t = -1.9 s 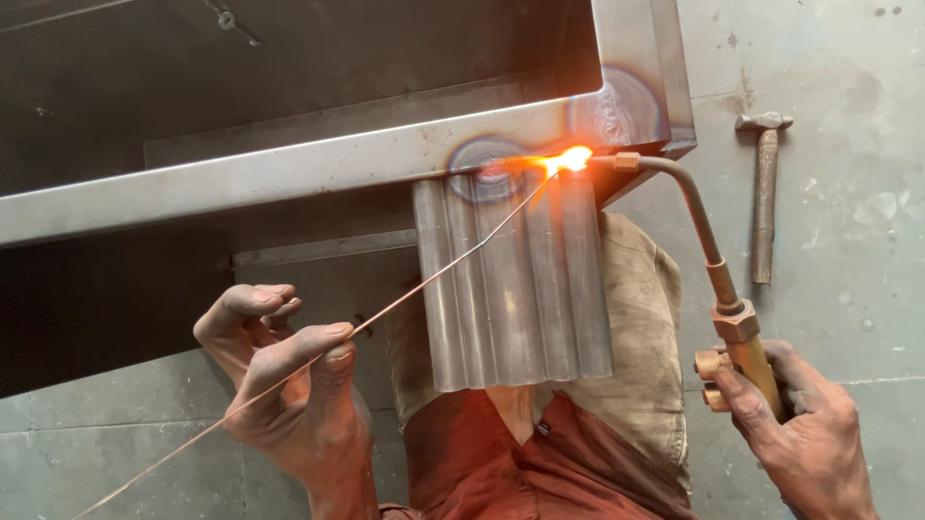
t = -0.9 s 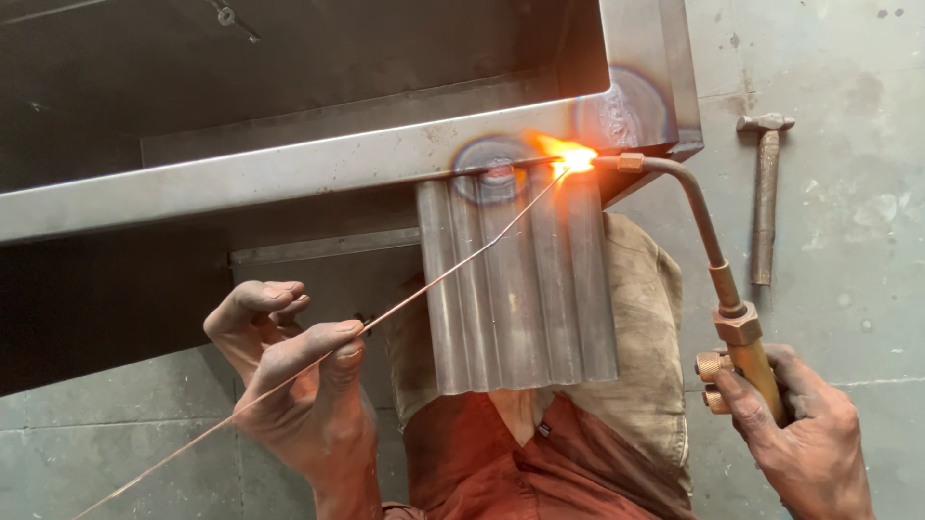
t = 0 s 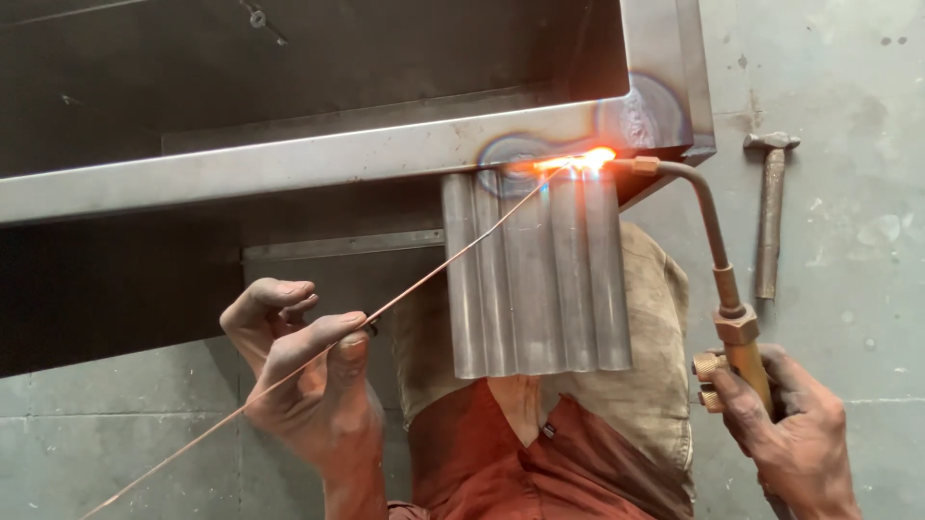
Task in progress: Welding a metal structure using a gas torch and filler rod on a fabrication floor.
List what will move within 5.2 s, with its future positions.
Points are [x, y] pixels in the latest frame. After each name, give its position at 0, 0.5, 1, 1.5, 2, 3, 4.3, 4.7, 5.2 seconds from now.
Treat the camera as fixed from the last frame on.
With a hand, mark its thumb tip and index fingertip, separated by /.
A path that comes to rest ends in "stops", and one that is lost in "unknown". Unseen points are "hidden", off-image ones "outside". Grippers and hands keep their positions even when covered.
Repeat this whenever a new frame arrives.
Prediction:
brass gas welding torch: [728, 296] [715, 295] [710, 293] [710, 293] [707, 296] [710, 294] [719, 299] stops
thin copper filler rod: [338, 341] [351, 330] [356, 326] [365, 333] [360, 331] [354, 329] [341, 328] stops
left hand: [370, 336]/[360, 327] [379, 322]/[372, 325] [382, 317]/[374, 321] [397, 325]/[384, 325] [389, 322]/[377, 324] [396, 319]/[382, 317] [394, 307]/[383, 303] stops

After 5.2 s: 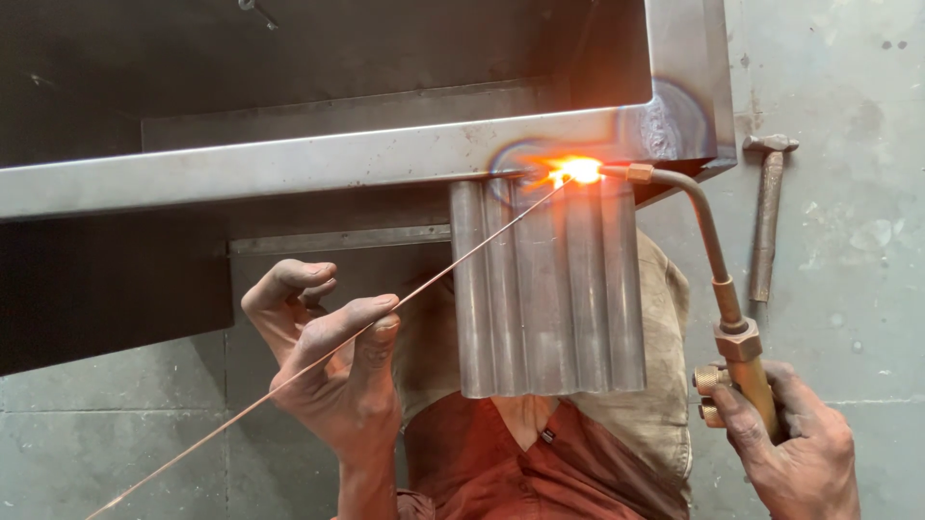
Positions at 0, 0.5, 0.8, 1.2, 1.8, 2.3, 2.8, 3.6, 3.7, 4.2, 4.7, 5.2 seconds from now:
brass gas welding torch: [730, 309] [728, 310] [726, 311] [724, 311] [879, 342] [700, 275] [690, 281] stops
thin copper filler rod: [340, 347] [337, 345] [336, 344] [329, 346] [224, 356] [248, 401] [246, 391] [253, 383] [248, 385] [257, 383] [244, 387] [243, 387]
left hand: [399, 323]/[391, 315] [405, 318]/[392, 309] [401, 316]/[390, 307] [397, 312]/[387, 305] [243, 352]/[244, 346] [321, 350]/[310, 337] [317, 338]/[306, 328] [330, 333]/[321, 322] [331, 332]/[322, 322] [338, 334]/[324, 322] [337, 328]/[327, 317] [333, 325]/[322, 315]
right hand: [720, 391]/[729, 365] [719, 391]/[728, 363] [718, 393]/[727, 366] [719, 396]/[724, 365] [818, 381]/[821, 353] [720, 368]/[724, 324] [709, 372]/[715, 337] [703, 375]/[709, 336] stops

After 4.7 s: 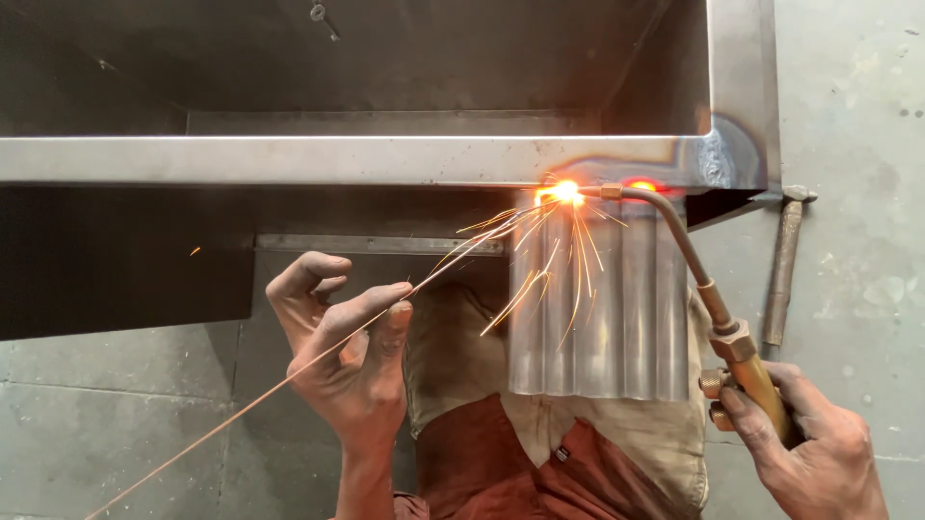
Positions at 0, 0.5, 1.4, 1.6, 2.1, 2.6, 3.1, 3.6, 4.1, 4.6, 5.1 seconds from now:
brass gas welding torch: [717, 311] [721, 311] [719, 312] [720, 309] [723, 311] [724, 314] [729, 317] stops
thin copper filler rod: [327, 351] [325, 351] [323, 355] [321, 355] [319, 353] [321, 351] [323, 343] [321, 345] [311, 352] [301, 357] [300, 357]
left hand: [415, 305]/[405, 296] [410, 303]/[400, 293] [420, 301]/[408, 292] [418, 302]/[408, 291] [423, 298]/[411, 289] [424, 296]/[413, 285] [423, 289]/[408, 274] stops

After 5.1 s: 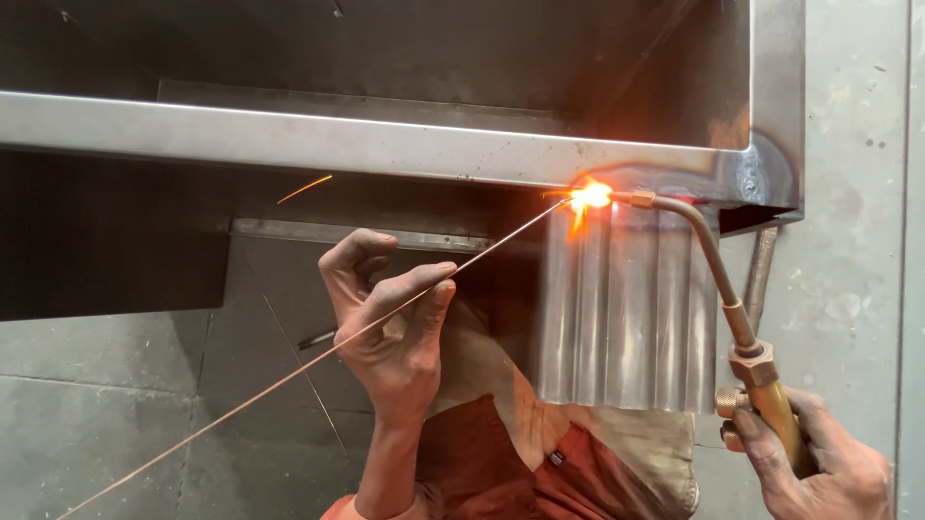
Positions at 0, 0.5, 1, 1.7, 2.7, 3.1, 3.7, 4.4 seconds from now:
brass gas welding torch: [741, 329] [739, 330] [894, 344] [725, 312] stops
left hand: [461, 286]/[444, 266] [463, 286]/[445, 265] [424, 296]/[408, 279] [454, 295]/[438, 276] [460, 292]/[440, 268] [465, 293]/[445, 269] [468, 292]/[448, 268] [473, 293]/[453, 269]
right hand: [745, 412]/[753, 379] [743, 412]/[751, 381] [835, 391]/[836, 380] [745, 399]/[751, 365] stops

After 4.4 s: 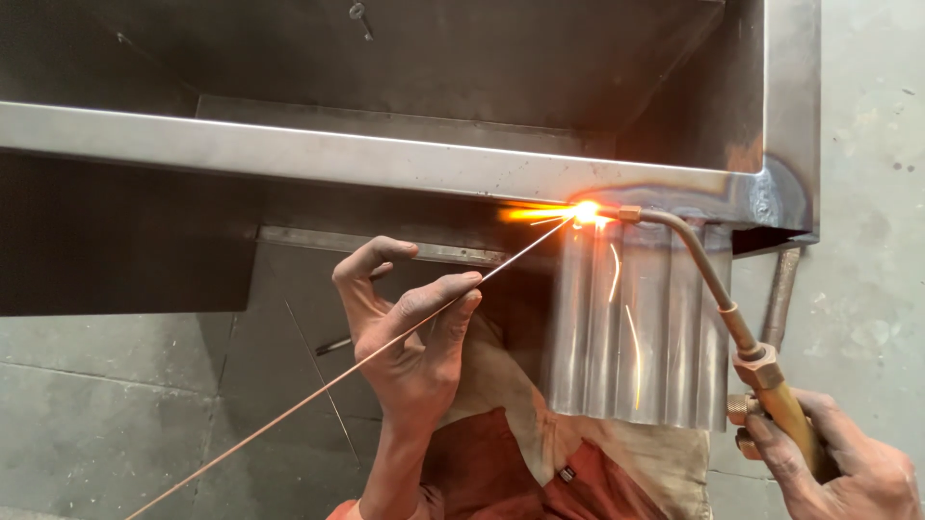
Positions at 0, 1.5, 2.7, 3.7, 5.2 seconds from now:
brass gas welding torch: [740, 332] [742, 333] [741, 335] [764, 344] [772, 343]
thin copper filler rod: [353, 367] [346, 370] [341, 367] [329, 369] [296, 380]
left hand: [488, 302]/[470, 278] [491, 297]/[474, 274] [493, 291]/[476, 267] [486, 288]/[469, 268] [489, 280]/[471, 260]
right hand: [761, 419]/[766, 387] [768, 419]/[767, 383] [765, 417]/[772, 390] [789, 429]/[792, 391] [780, 424]/[806, 400]

